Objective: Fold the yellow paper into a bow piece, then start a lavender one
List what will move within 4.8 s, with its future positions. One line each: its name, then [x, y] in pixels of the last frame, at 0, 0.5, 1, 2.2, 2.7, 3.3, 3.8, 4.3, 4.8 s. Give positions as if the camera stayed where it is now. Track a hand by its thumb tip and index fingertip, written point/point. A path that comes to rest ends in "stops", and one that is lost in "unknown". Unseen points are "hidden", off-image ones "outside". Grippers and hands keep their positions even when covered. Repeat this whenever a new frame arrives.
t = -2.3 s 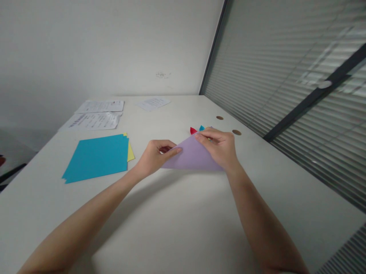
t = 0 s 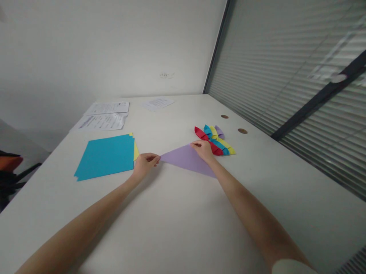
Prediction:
left hand: [161, 157]/[160, 158] [158, 164]/[165, 163] [168, 171]/[172, 164] [181, 193]/[180, 168] [181, 191]/[180, 168] [179, 190]/[179, 168] [180, 190]/[180, 169] [179, 189]/[180, 168] [169, 177]/[166, 160]
right hand: [191, 144]/[190, 146] [189, 149]/[189, 150] [189, 149]/[188, 147] [188, 148]/[189, 146] [174, 182]/[177, 170] [201, 188]/[208, 180] [204, 178]/[204, 171] [193, 189]/[200, 177] [202, 191]/[208, 179]

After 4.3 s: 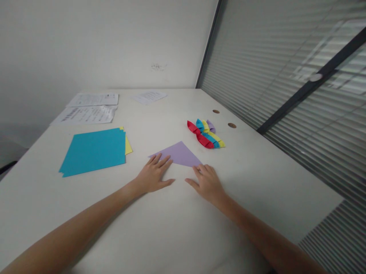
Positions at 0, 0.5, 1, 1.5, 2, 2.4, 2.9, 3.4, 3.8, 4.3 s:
left hand: [173, 181]/[173, 160] [163, 169]/[159, 153] [172, 179]/[172, 162] [170, 176]/[167, 160] [164, 170]/[157, 159] [163, 170]/[157, 159] [171, 167]/[172, 161] [174, 165]/[173, 159] [169, 156]/[171, 154] [181, 178]/[177, 170]
right hand: [186, 180]/[193, 168] [194, 181]/[200, 170] [178, 174]/[181, 163] [175, 175]/[181, 165] [207, 173]/[207, 173] [194, 166]/[190, 161] [187, 167]/[188, 166] [184, 164]/[185, 166] [183, 156]/[181, 146] [188, 156]/[187, 159]

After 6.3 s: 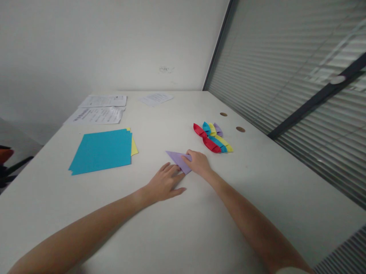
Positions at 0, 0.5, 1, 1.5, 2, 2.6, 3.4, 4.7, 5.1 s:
lavender paper sheet: [184, 162] [184, 162] [183, 162] [184, 162] [183, 163] [183, 163] [183, 163] [183, 162] [182, 147]
left hand: [185, 190]/[187, 175] [185, 191]/[186, 174] [186, 189]/[184, 174] [184, 189]/[184, 172] [184, 189]/[184, 173] [184, 189]/[184, 174] [183, 188]/[183, 169] [179, 170]/[179, 158] [181, 140]/[175, 131]
right hand: [183, 156]/[186, 157] [180, 156]/[185, 156] [179, 155]/[185, 155] [176, 153]/[183, 154] [173, 153]/[179, 153] [170, 153]/[177, 152] [169, 153]/[177, 152] [173, 153]/[176, 154] [181, 136]/[185, 141]

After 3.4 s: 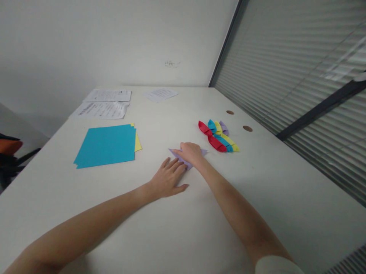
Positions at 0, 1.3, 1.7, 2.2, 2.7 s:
lavender paper sheet: [188, 161] [187, 160] [188, 145] [185, 152] [198, 142]
left hand: [187, 186]/[187, 167] [183, 168]/[183, 156] [187, 138]/[181, 128] [183, 140]/[181, 142] [186, 141]/[180, 143]
right hand: [173, 150]/[181, 150] [177, 151]/[181, 152] [187, 133]/[191, 138] [186, 132]/[189, 128] [215, 117]/[210, 121]

